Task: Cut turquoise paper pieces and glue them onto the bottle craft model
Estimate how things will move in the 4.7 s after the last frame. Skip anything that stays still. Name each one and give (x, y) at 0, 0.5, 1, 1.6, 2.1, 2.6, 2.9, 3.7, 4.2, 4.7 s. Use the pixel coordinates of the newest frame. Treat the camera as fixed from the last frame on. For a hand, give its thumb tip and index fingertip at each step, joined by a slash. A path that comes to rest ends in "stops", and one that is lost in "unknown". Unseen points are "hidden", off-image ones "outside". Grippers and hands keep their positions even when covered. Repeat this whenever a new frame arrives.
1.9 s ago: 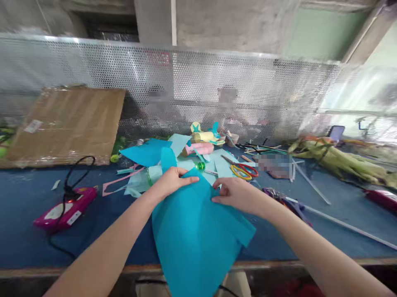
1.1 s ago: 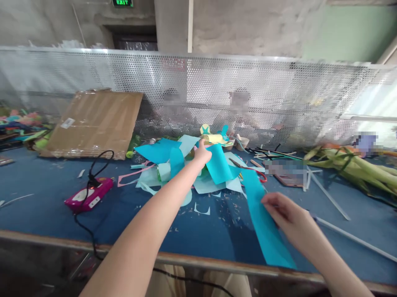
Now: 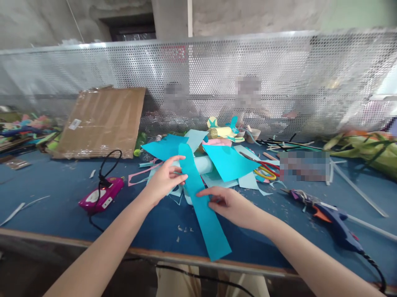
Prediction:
long turquoise paper strip: (207, 214) (218, 203) (214, 200) (199, 204) (195, 202) (197, 206) (195, 205) (198, 204) (236, 213) (236, 205)
rounded turquoise paper wing: (187, 163) (187, 163) (186, 159) (184, 154) (185, 156) (186, 156) (186, 157) (186, 156) (189, 165) (189, 165)
left hand: (189, 176)/(186, 159) (173, 177)/(185, 168) (182, 163)/(181, 169) (182, 162)/(180, 165) (184, 166)/(178, 166) (183, 166)/(178, 166) (183, 166)/(177, 167) (184, 165)/(181, 162) (210, 199)/(216, 195) (205, 209)/(217, 203)
right hand: (211, 205)/(196, 199) (218, 191)/(206, 183) (216, 189)/(206, 175) (201, 194)/(191, 181) (196, 194)/(189, 182) (196, 191)/(191, 180) (199, 187)/(192, 182) (198, 186)/(194, 181) (242, 210)/(231, 206) (282, 173)/(278, 173)

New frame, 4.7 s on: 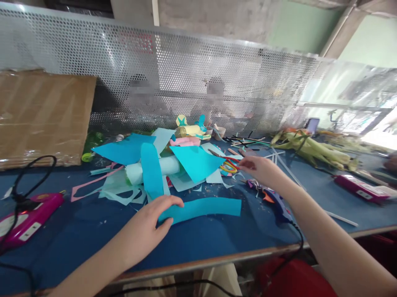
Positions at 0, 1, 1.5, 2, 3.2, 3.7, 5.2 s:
long turquoise paper strip: (200, 207) (218, 231) (207, 226) (199, 229) (203, 255) (203, 255) (205, 222)
mint green pen: hidden hidden hidden hidden (211, 186) (211, 188) (212, 196)
left hand: (169, 216)/(182, 208) (188, 199)/(195, 200) (195, 192)/(197, 191) (192, 198)/(199, 203) (203, 197)/(206, 198) (203, 197)/(206, 193) (221, 250)/(217, 231)
right hand: (241, 168)/(238, 169) (225, 152)/(226, 149) (231, 156)/(232, 153) (228, 160)/(227, 157) (198, 188)/(209, 188) (200, 185)/(210, 190) (202, 189)/(213, 196)

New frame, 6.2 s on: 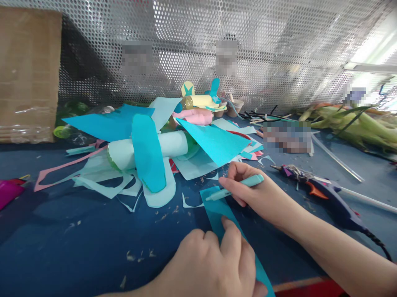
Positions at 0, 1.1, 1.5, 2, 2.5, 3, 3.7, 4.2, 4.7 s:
long turquoise paper strip: (236, 233) (234, 228) (234, 227) (234, 228) (234, 228) (245, 257) stops
mint green pen: (235, 187) (250, 181) (253, 181) (255, 181) (255, 185) (274, 164) (254, 193) (237, 187) (248, 178)
left hand: (251, 271)/(237, 240) (250, 272)/(235, 238) (251, 271)/(236, 239) (251, 272)/(236, 240) (251, 273)/(236, 239) (209, 217)/(218, 204) (206, 201)/(216, 193) (199, 202)/(215, 185) (209, 195)/(218, 171)
right hand: (218, 178)/(234, 188) (234, 176)/(252, 181) (236, 174)/(253, 182) (238, 174)/(256, 182) (237, 178)/(257, 183) (267, 143)/(273, 166) (237, 183)/(254, 196) (238, 174)/(240, 191) (252, 156)/(256, 175)

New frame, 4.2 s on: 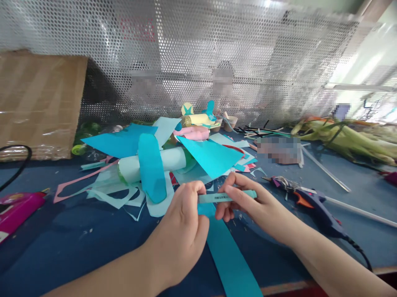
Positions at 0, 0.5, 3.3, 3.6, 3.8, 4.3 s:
long turquoise paper strip: (228, 256) (228, 256) (172, 252) (175, 249) (182, 238) (181, 224)
mint green pen: (226, 196) (234, 188) hidden hidden hidden hidden
scissors with yellow and red handles: (234, 149) (234, 149) (240, 139) (238, 139) (235, 135) hidden
left hand: (195, 210)/(209, 195) (203, 204)/(210, 183) (199, 180)/(193, 170) (202, 179)/(195, 169) (202, 178)/(192, 167) (200, 171)/(197, 163)
right hand: (225, 185)/(228, 200) (236, 170)/(241, 186) (234, 146)/(237, 144) stops

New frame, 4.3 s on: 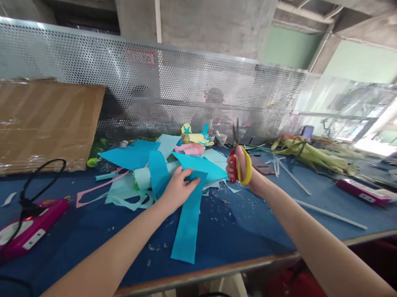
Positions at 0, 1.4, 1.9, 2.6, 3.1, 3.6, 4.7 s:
long turquoise paper strip: (189, 216) (198, 210) (198, 210) (202, 211) (201, 209) (186, 210) (173, 202)
left hand: (200, 179)/(196, 173) (198, 164)/(196, 165) (198, 165)/(198, 167) (199, 165)/(198, 166) (199, 165)/(198, 166) (193, 164)/(193, 168) (190, 161)/(187, 166)

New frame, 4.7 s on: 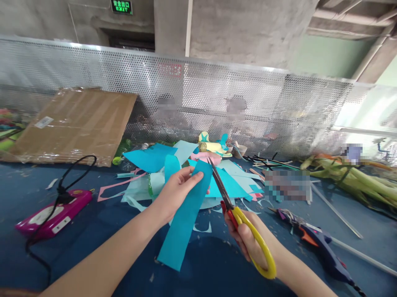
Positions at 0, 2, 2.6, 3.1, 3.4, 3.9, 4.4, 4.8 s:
long turquoise paper strip: (186, 214) (175, 191) (173, 196) (175, 201) (175, 201) (176, 200) (178, 199) (178, 196)
scissors with yellow and red handles: (236, 216) (238, 224) stops
left hand: (207, 171)/(203, 176) (195, 180)/(193, 181) (196, 179)/(193, 180) (199, 183)/(198, 187) (201, 184)/(200, 187) (200, 184)/(199, 187) (199, 184)/(196, 190) (193, 171)/(186, 169)
right hand: (238, 226)/(233, 234) (243, 237)/(229, 244) (242, 238)/(230, 243) (241, 240)/(228, 237) (241, 238)/(229, 241) (245, 238)/(231, 242) (247, 236)/(238, 245) (247, 231)/(240, 244)

